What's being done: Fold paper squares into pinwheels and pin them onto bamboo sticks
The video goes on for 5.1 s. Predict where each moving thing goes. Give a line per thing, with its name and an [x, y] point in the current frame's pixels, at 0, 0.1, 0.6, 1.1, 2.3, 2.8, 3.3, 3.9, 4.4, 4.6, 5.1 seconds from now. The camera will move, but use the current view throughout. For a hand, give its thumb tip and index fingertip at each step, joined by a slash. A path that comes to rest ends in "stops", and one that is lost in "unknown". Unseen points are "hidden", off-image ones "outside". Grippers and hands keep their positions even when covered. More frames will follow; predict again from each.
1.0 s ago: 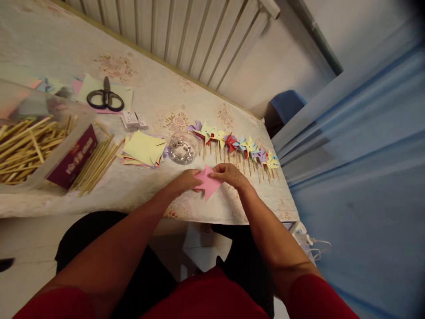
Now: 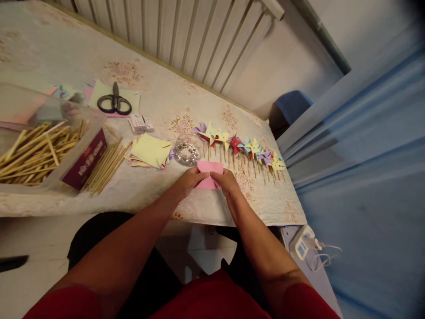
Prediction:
right hand: [210, 173]/[209, 172] [209, 173]/[208, 173] [211, 178]/[210, 174] [215, 181]/[213, 178] [211, 185]/[208, 182] [209, 180]/[207, 185] [209, 181]/[209, 184] [211, 180]/[212, 184] [210, 180]/[211, 184] [209, 179]/[211, 184] [219, 174]/[221, 177]

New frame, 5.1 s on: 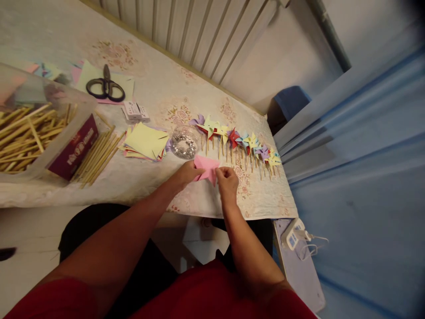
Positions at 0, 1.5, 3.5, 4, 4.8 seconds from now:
right hand: [217, 168]/[219, 170] [209, 169]/[209, 170] [208, 174]/[208, 177] stops

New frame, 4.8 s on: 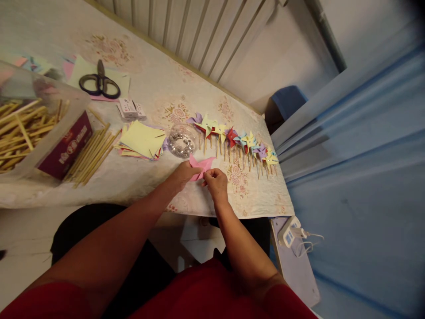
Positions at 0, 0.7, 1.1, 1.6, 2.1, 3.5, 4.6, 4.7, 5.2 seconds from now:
pink paper pinwheel: [202, 167] [202, 166] [204, 175] [205, 179] [203, 168] [201, 167] stops
left hand: [203, 171]/[201, 170] [204, 171]/[203, 170] [202, 177]/[200, 177] [205, 179]/[203, 178] [207, 169]/[206, 167] unknown

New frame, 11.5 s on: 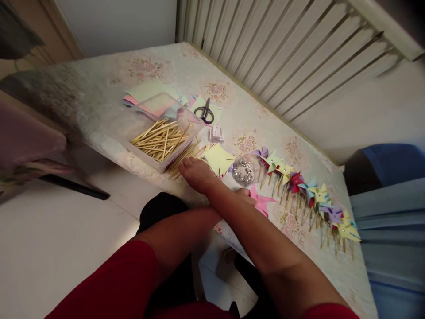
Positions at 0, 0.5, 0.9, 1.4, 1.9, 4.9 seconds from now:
right hand: [184, 170]/[182, 171] [183, 172]/[180, 172] [237, 158]/[232, 158] [244, 170]/[240, 170] [250, 165]/[247, 166] [266, 224]/[260, 224]

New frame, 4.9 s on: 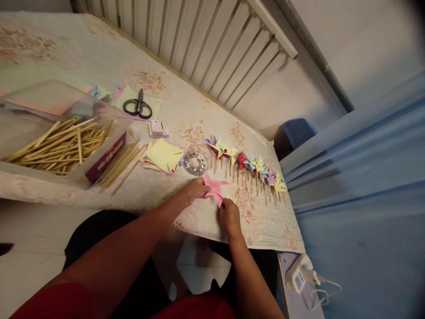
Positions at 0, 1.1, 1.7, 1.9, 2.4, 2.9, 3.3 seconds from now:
small metal pin: hidden hidden [227, 204] [224, 195] [212, 187] stops
right hand: [224, 205]/[219, 207] [220, 207]/[217, 209] [228, 205]/[227, 207] [227, 198]/[225, 199] [215, 187]/[212, 188] stops

